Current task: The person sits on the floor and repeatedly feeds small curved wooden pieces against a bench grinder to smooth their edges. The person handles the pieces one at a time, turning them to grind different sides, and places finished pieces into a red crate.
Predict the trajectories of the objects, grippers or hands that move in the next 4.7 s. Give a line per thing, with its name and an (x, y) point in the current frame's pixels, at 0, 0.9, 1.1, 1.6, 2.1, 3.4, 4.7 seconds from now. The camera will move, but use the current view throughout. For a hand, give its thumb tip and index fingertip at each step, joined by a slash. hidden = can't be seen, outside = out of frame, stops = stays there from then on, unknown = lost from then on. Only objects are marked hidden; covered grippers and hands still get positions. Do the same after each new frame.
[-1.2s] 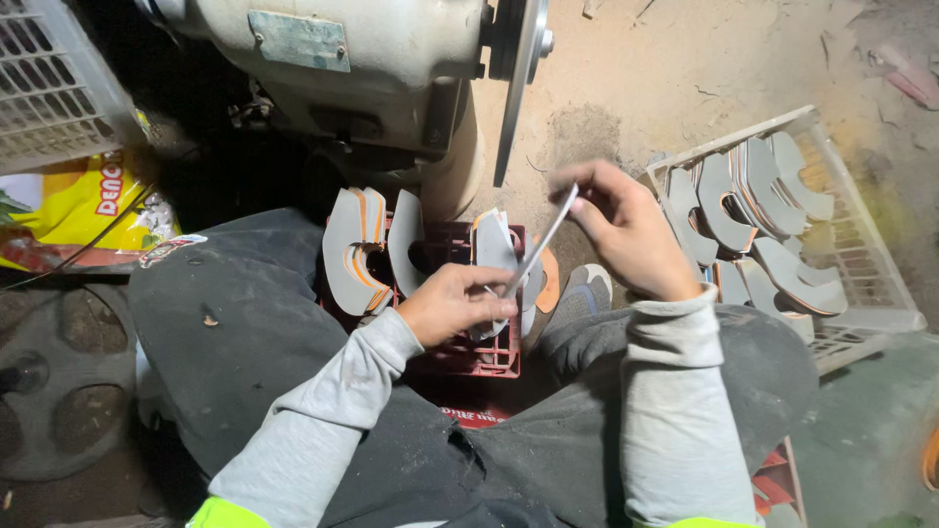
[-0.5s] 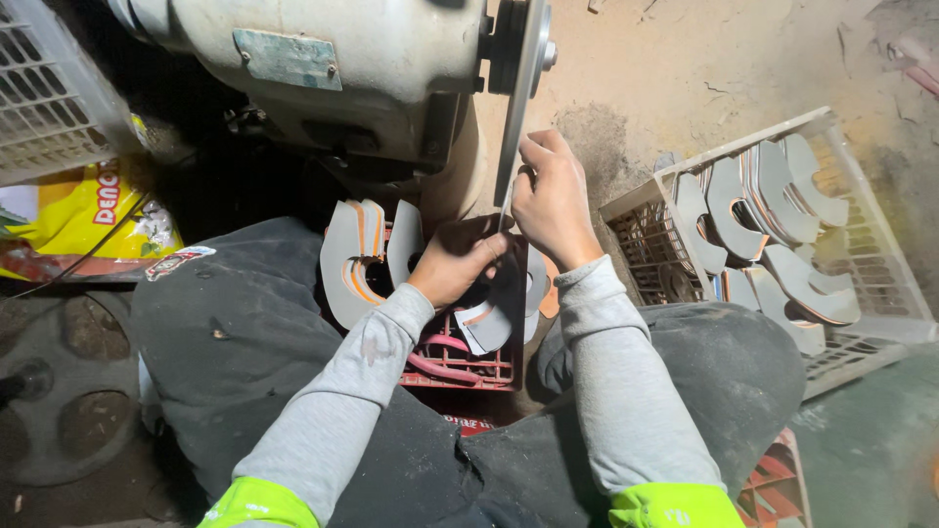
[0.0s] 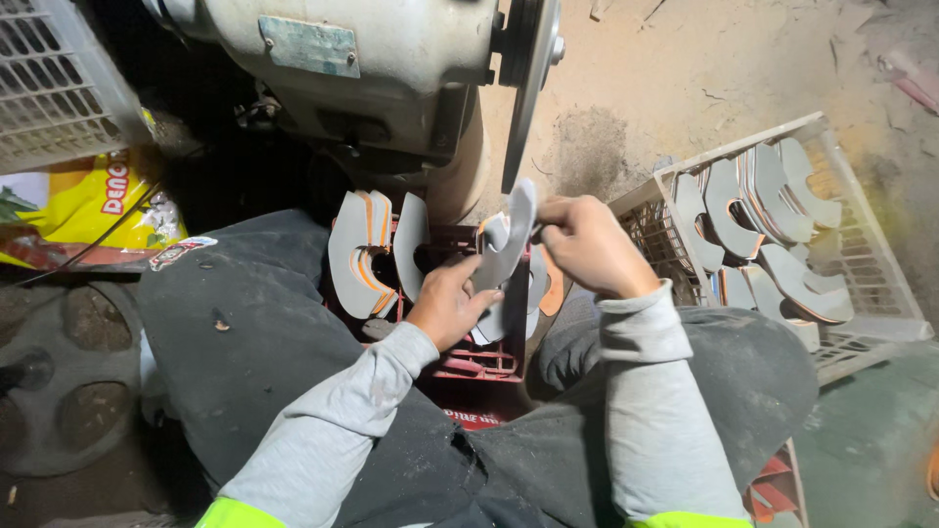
flat gray C-shaped piece: (512, 239) (506, 228) (522, 236) (509, 204) (519, 235) (527, 264) (505, 224)
left hand: (498, 293)/(485, 258) (508, 280)/(517, 267) (507, 295)/(502, 262) (512, 226)/(505, 222) (502, 294)/(492, 261) (547, 337)/(516, 307) (526, 261)/(523, 241)
right hand: (555, 226)/(531, 211) (530, 215)/(515, 197) (558, 221)/(537, 207) (527, 173)/(505, 140) (559, 233)/(535, 219) (558, 275)/(558, 246) (538, 191)/(515, 169)

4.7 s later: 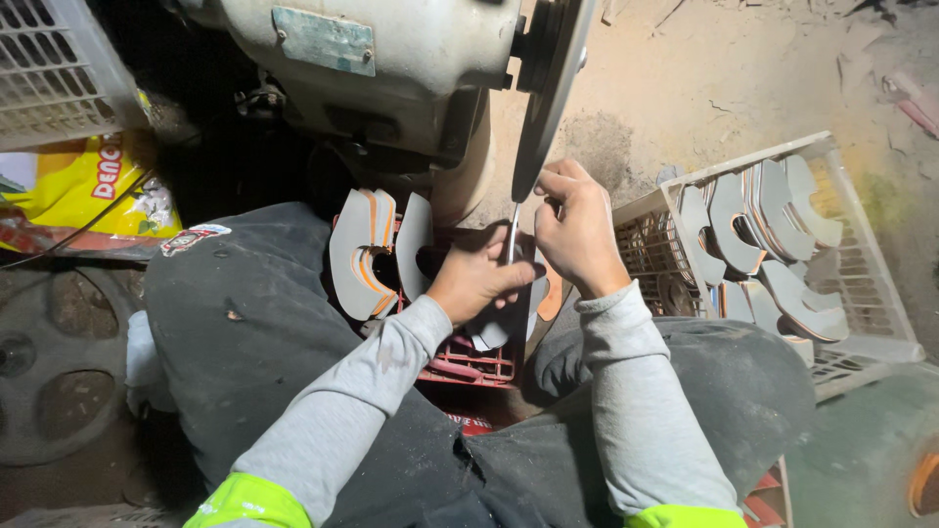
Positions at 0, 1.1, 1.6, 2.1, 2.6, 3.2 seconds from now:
left hand: (533, 273)/(530, 252) (528, 299)/(523, 255) (529, 289)/(522, 234) (534, 274)/(526, 250) (515, 302)/(502, 254) (530, 270)/(516, 243)
right hand: (551, 203)/(528, 179) (548, 219)/(530, 207) (541, 200)/(524, 185) (546, 192)/(526, 176) (551, 221)/(532, 210) (545, 189)/(527, 179)

